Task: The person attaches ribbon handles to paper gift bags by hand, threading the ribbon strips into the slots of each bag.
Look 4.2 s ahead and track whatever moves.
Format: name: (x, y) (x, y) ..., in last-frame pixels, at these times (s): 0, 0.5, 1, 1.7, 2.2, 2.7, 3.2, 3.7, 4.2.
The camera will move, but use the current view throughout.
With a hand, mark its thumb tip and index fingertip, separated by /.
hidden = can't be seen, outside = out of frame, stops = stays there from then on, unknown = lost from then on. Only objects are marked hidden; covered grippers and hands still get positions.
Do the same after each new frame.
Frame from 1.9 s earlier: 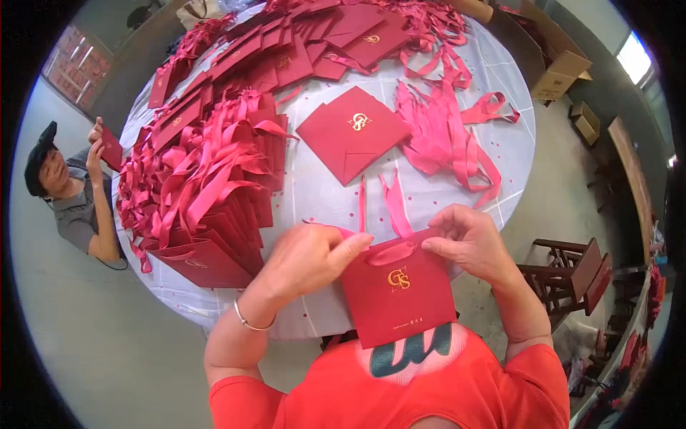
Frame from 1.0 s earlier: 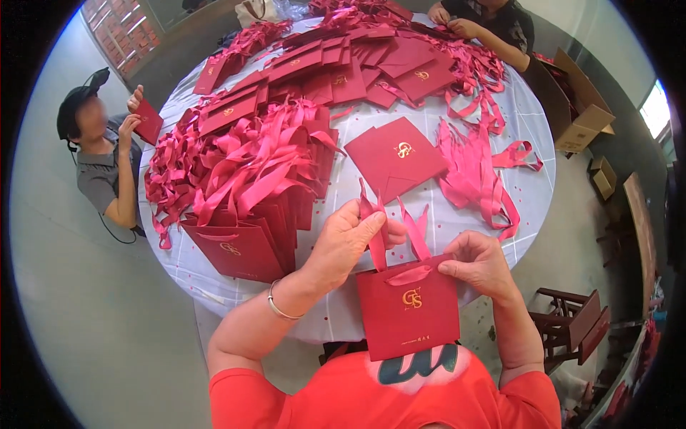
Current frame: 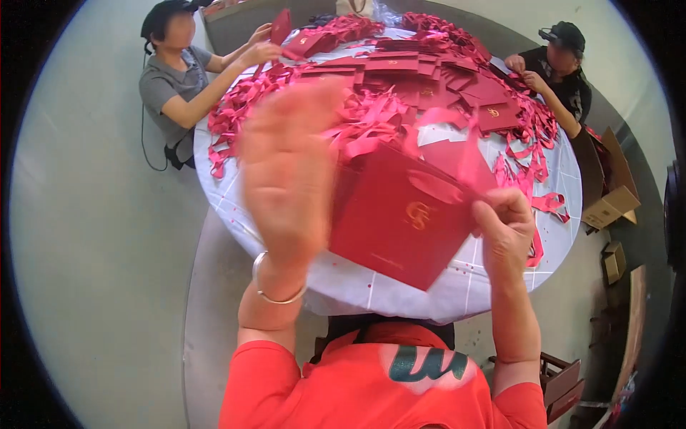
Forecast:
red paper gift bag with ribbon handles: (405, 218) (308, 209) (302, 208) stops
red paper gift bag with gold logo: (461, 161) (461, 161) (457, 168) (460, 249) (440, 268) (434, 274) stops
pink satin ribbon strip: hidden hidden hidden hidden hidden hidden (493, 188) (519, 174) (490, 242)
left hand: (323, 138)/(295, 87) (278, 199)/(258, 181) (439, 245)/(444, 221) (455, 214)/(462, 195) (449, 238)/(445, 231) (442, 249)/(434, 240) (446, 249)/(434, 243) (444, 241)/(440, 243) (445, 246)/(449, 252)
right hand: (475, 204)/(488, 201) (378, 213)/(392, 196) (443, 201)/(471, 165) (470, 306)/(459, 264) (458, 318)/(439, 280) (468, 174)/(474, 166) (469, 157)/(474, 160) (527, 104)/(521, 103) (458, 287)/(464, 280)

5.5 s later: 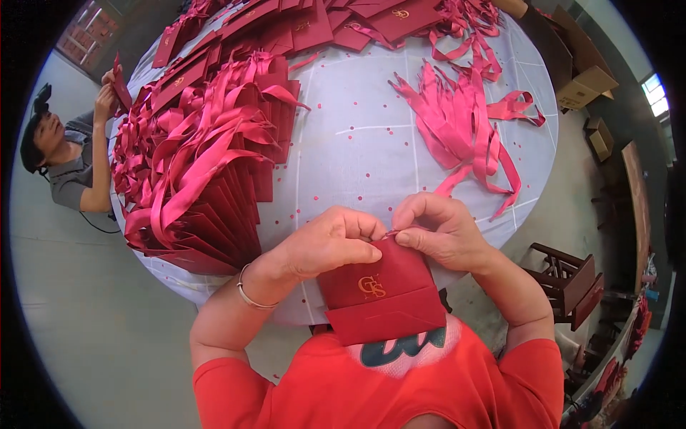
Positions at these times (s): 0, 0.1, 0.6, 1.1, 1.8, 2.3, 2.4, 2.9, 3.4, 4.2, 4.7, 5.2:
red paper gift bag with gold logo: (379, 290) (380, 291) (382, 293) (383, 295) (379, 286) (376, 284) (377, 284) (376, 283) (373, 290) (379, 298) (381, 306) (379, 280)
pink satin ribbon strip: (448, 188) (450, 187) (449, 190) (446, 190) (449, 186) (435, 202) (434, 202) (432, 201) (432, 199) (436, 242) (442, 262) (432, 222)
left hand: (376, 253)/(387, 255) (376, 255)/(386, 256) (374, 256)/(388, 255) (380, 260)/(389, 260) (378, 247)/(378, 250) (379, 236)/(380, 248) (377, 235)/(380, 246) (373, 234)/(382, 239) (372, 232)/(381, 227) (402, 254)/(391, 247) (403, 265)/(395, 249) (388, 238)/(383, 223)
right hand: (397, 237)/(399, 227) (398, 239)/(399, 229) (400, 240)/(402, 231) (396, 246)/(398, 237) (403, 231)/(407, 221) (403, 257)/(405, 253) (401, 257)/(404, 252) (403, 250)/(404, 246) (391, 238)/(394, 234) (403, 241)/(382, 239) (407, 251)/(386, 247) (383, 148)/(383, 140)

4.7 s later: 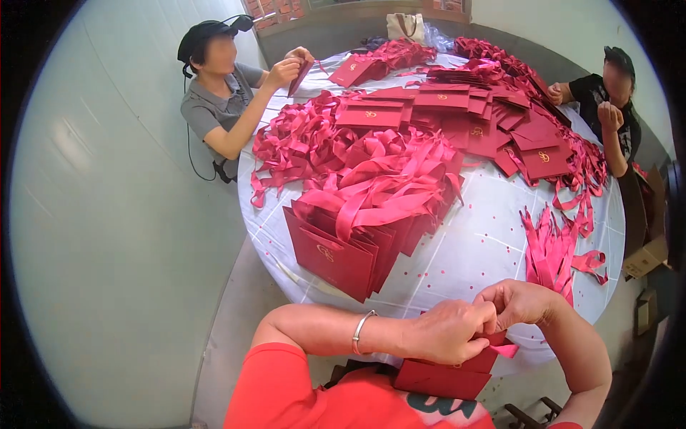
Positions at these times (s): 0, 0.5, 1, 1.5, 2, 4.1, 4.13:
red paper gift bag with gold logo: (448, 365) (458, 345) (451, 350) (455, 338) stops
pink satin ribbon strip: (505, 350) (509, 320) (505, 326) (500, 304) (500, 309) (529, 307) (529, 307)
left hand: (483, 339)/(485, 325) (478, 318)/(480, 306) (480, 317)/(482, 307) (482, 305)/(484, 296) (481, 306)/(482, 296) (475, 302)/(477, 298) (475, 301)/(477, 297)
right hand: (485, 333)/(473, 324) (503, 255)/(505, 250) (494, 253)/(499, 252) (502, 246)/(509, 244) (497, 250)/(500, 248) (590, 317)/(588, 304) (597, 311)/(590, 301)

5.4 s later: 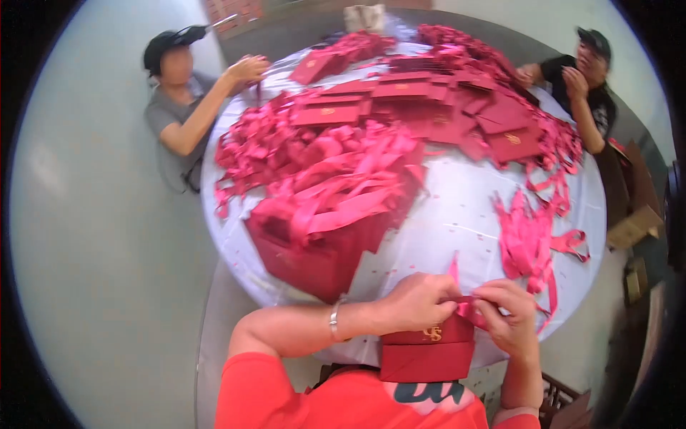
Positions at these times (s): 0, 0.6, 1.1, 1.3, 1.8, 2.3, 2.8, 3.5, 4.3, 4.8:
red paper gift bag with gold logo: (428, 341) (429, 341) (441, 340) (441, 335) (455, 342) stops
pink satin ribbon strip: (465, 307) (457, 300) (471, 301) (468, 294) (486, 302) (490, 305) (484, 282) (477, 288) stops
left hand: (452, 305)/(454, 296) (442, 304)/(450, 293) (436, 306)/(440, 300) (434, 305)/(439, 297) (440, 312)/(449, 305) (434, 311)/(433, 306) (442, 303)/(445, 308) (436, 309)/(442, 315) (447, 323)/(447, 323) (444, 319)/(441, 317)
right hand: (478, 303)/(478, 292) (464, 308)/(463, 296) (474, 310)/(473, 301) (478, 303)/(478, 295) (491, 310)/(495, 300) (498, 299)/(500, 289) (481, 306)/(482, 294) (476, 308)/(477, 299) (473, 310)/(474, 301) (478, 310)/(480, 294)

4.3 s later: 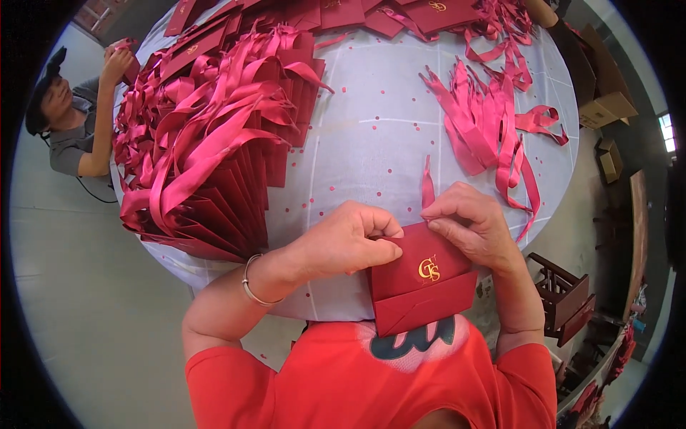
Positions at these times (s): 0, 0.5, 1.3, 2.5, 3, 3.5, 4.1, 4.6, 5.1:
pink satin ribbon strip: (429, 196) (431, 198) (434, 198) (455, 274) (450, 281) (443, 277) (430, 247) (432, 250) (432, 253)
left hand: (400, 252)/(401, 250) (396, 244)/(392, 242) (392, 248)/(400, 236) (403, 259)/(395, 239) (400, 263)/(391, 240) (397, 263)/(389, 246) (389, 245)/(391, 227) (393, 247)/(397, 224) (394, 245)/(398, 228)
right hand: (432, 226)/(430, 214) (437, 227)/(434, 211) (416, 244)/(418, 238) (401, 244)/(383, 231) (400, 249)/(375, 233) (405, 190)/(396, 173) (442, 166)/(451, 170) (398, 168)/(405, 172) (388, 173)/(398, 176)

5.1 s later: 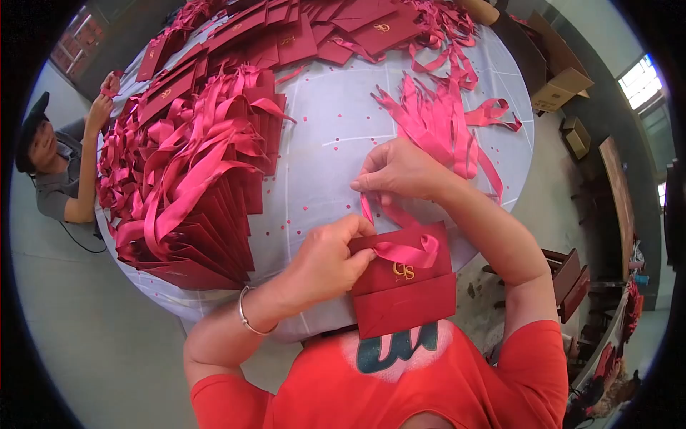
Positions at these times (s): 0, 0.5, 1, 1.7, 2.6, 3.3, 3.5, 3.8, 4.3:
pink satin ribbon strip: (407, 253) (395, 239) (392, 242) (397, 241) (385, 244) (399, 244) (396, 240) (396, 237) (390, 239)
left hand: (369, 251)/(370, 235) (371, 260)/(374, 240) (358, 261)/(366, 240) (374, 249)/(380, 229) (375, 235)/(381, 226) (386, 241)/(383, 235) (385, 243)/(383, 235) (383, 248)/(383, 237) (368, 240)/(362, 220)
right hand: (353, 188)/(363, 189) (355, 151)/(365, 157) (390, 142)/(394, 136) (422, 218)/(424, 215) (397, 255)/(397, 243) (395, 214)/(416, 215) (396, 201)/(417, 207) (391, 201)/(411, 203) (383, 188)/(390, 180)

